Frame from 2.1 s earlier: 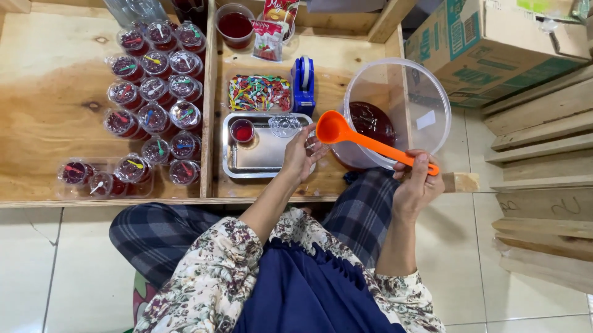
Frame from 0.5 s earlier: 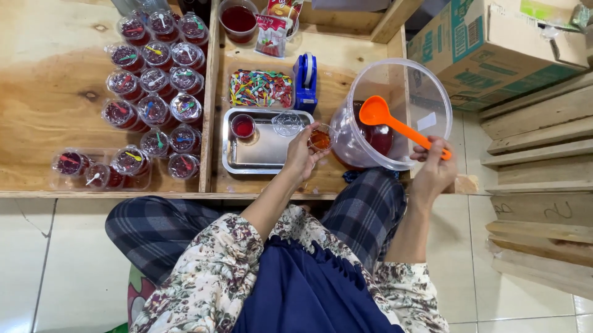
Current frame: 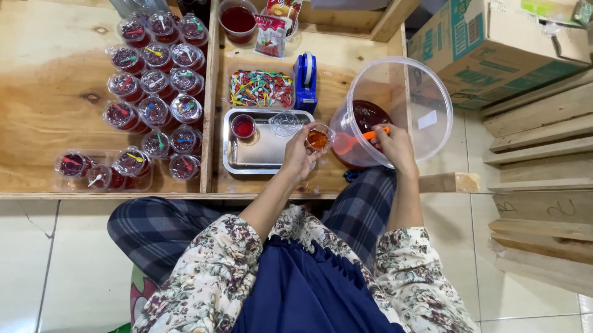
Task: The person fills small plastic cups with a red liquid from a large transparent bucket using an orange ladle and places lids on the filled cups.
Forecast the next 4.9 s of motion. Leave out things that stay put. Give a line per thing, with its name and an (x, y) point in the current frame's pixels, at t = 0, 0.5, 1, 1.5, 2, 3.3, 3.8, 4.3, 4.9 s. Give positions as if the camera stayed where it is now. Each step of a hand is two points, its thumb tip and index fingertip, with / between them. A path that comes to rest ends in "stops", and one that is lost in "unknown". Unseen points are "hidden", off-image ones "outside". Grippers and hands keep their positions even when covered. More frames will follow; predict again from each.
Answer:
orange ladle: (361, 138) (396, 127) (408, 130) (373, 138) (359, 146) (367, 134) (396, 126) (413, 124) (373, 132)
right hand: (377, 130)/(372, 129) (439, 129)/(428, 125) (470, 140)/(456, 136) (421, 153)/(408, 148) (392, 177)/(383, 168) (386, 124)/(379, 124) (447, 126)/(435, 123) (478, 131)/(462, 125) (426, 138)/(411, 133)

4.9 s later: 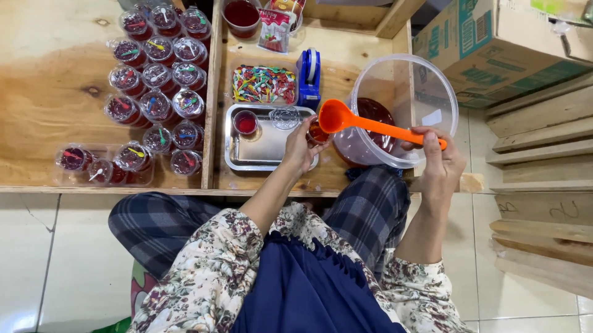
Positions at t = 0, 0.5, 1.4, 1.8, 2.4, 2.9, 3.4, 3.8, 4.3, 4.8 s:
orange ladle: (378, 128) (370, 132) (386, 132) (376, 124) (309, 142) (307, 148) stops
small clear plastic cup: (319, 131) (317, 132) (319, 133) (309, 135) (287, 141) (295, 145) (304, 154) (306, 156) (304, 152) (299, 152)
clear round cup lid: (285, 117) (285, 117) (285, 117) (285, 117) (285, 117) (285, 117) (285, 117) (276, 124) (284, 124) (288, 147)
left hand: (306, 117)/(316, 113) (304, 117)/(314, 115) (304, 119)/(313, 117) (295, 120)/(304, 117) (273, 127)/(279, 130) (283, 126)/(292, 127) (297, 136)/(303, 136) (301, 138)/(305, 140) (282, 133)/(303, 137) (298, 139)/(298, 134)
right hand: (432, 134)/(417, 129) (414, 147)/(401, 141) (452, 152)/(434, 145) (419, 143)/(409, 136) (307, 165)/(306, 154) (314, 187)/(309, 174) (314, 131)/(310, 129) (292, 122)/(290, 117) (299, 124)/(296, 115) (309, 144)/(303, 139)

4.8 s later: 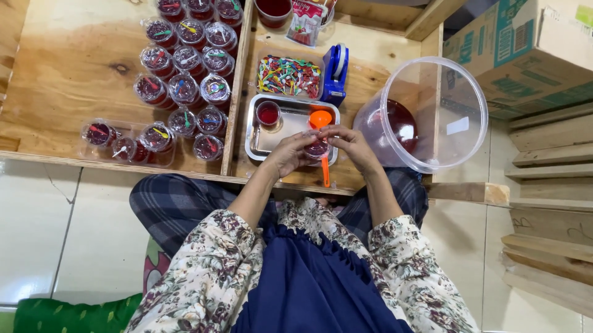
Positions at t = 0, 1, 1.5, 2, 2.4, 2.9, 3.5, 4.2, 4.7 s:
clear round cup lid: (316, 144) (314, 139) (317, 137) (317, 135) (316, 136) (316, 136) (317, 134) stops
right hand: (327, 141)/(321, 135) (321, 140)/(322, 120) (319, 140)/(320, 127) (321, 132)/(321, 131) (320, 134)/(323, 133) (320, 132)/(322, 132) (323, 130)/(325, 131) (325, 128)/(327, 130) (327, 127)/(329, 129)

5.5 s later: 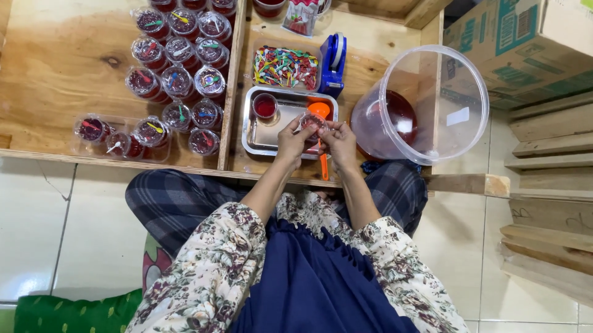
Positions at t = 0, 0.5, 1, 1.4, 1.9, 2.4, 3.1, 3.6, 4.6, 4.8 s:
small clear plastic cup: (311, 130) (311, 130) (315, 133) (316, 134) (316, 133) (314, 133) (314, 131) (307, 130) (275, 111) (274, 114)
clear round cup lid: (311, 126) (311, 126) (315, 128) (316, 129) (316, 128) (314, 128) (314, 125) (307, 125) (274, 109) (273, 112)
left hand: (315, 124)/(306, 111) (316, 125)/(308, 112) (314, 119)/(312, 114) (311, 121)/(311, 116) (320, 123)/(313, 115) (316, 125)/(311, 115) (321, 130)/(311, 113) (310, 128)/(301, 111) (275, 112)/(263, 98) (275, 115)/(263, 101)
right hand: (320, 129)/(328, 123) (322, 127)/(328, 124) (323, 122)/(326, 121) (323, 123)/(325, 124) (329, 122)/(330, 123) (319, 120)/(322, 119) (323, 118)/(325, 117) (314, 116)/(315, 116) (297, 105)/(288, 91) (299, 106)/(291, 91)

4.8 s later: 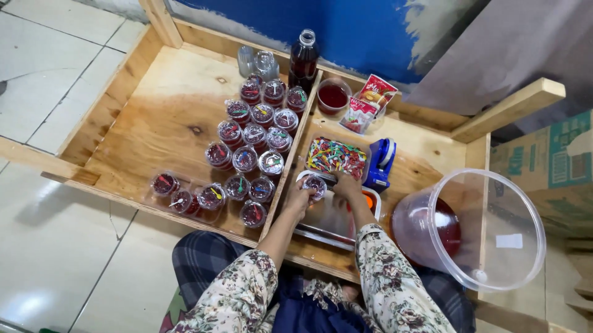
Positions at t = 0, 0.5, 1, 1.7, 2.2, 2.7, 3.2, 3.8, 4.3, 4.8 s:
small clear plastic cup: (313, 190) (313, 191) (317, 189) (296, 208) (269, 214) (244, 215) (188, 198) (168, 187) (156, 188) (150, 196)
clear round cup lid: (313, 188) (313, 189) (317, 186) (295, 204) (268, 211) (243, 213) (185, 196) (166, 185) (155, 187) (148, 195)
tiny red plastic spoon: hidden hidden (329, 182) (296, 206) (270, 210) (245, 213) (188, 195) (169, 184) (158, 186) (151, 194)
left hand: (314, 190)/(306, 177) (314, 191)/(306, 179) (316, 192)/(310, 178) (303, 206)/(296, 189) (273, 212)/(265, 200) (241, 214)/(237, 204) (193, 198)/(185, 190) (167, 191)/(166, 184) (152, 189)/(143, 178) (228, 111)/(232, 106)
right hand: (337, 186)/(331, 173) (342, 177)/(337, 174) (329, 189)/(332, 175) (304, 207)/(306, 192) (284, 207)/(284, 197) (258, 212)/(256, 198) (212, 202)/(197, 183) (181, 195)/(173, 185) (183, 190)/(179, 173) (268, 107)/(261, 99)

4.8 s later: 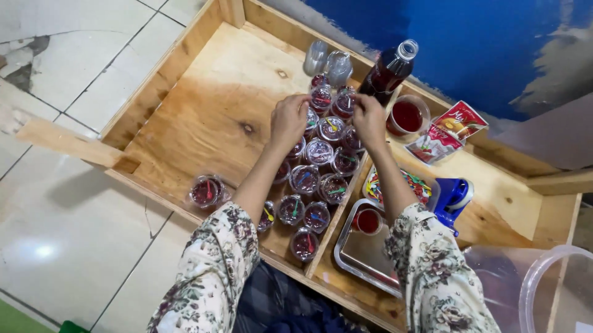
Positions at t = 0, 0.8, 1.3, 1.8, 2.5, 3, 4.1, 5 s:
orange ladle: (424, 258) (424, 258) (424, 258) (424, 258) (424, 258) (424, 258) (432, 248) (488, 272)
small clear plastic cup: hidden hidden hidden (352, 55) (394, 190) (390, 252) (402, 245) (432, 251)
clear round cup lid: hidden hidden hidden hidden hidden (435, 275) (502, 288) (502, 288)
left hand: (308, 104)/(312, 99) (329, 77)/(331, 76) (329, 80)/(328, 80) (325, 76)/(325, 78) (357, 184)/(380, 168) (384, 257)/(391, 237) (417, 268)/(404, 227) (446, 277)/(435, 238)
right hand: (354, 107)/(348, 97) (335, 48)/(339, 69) (337, 50)/(337, 74) (364, 29)/(351, 49) (393, 226)/(393, 201) (417, 276)/(399, 254) (432, 277)/(432, 267) (496, 280)/(488, 270)

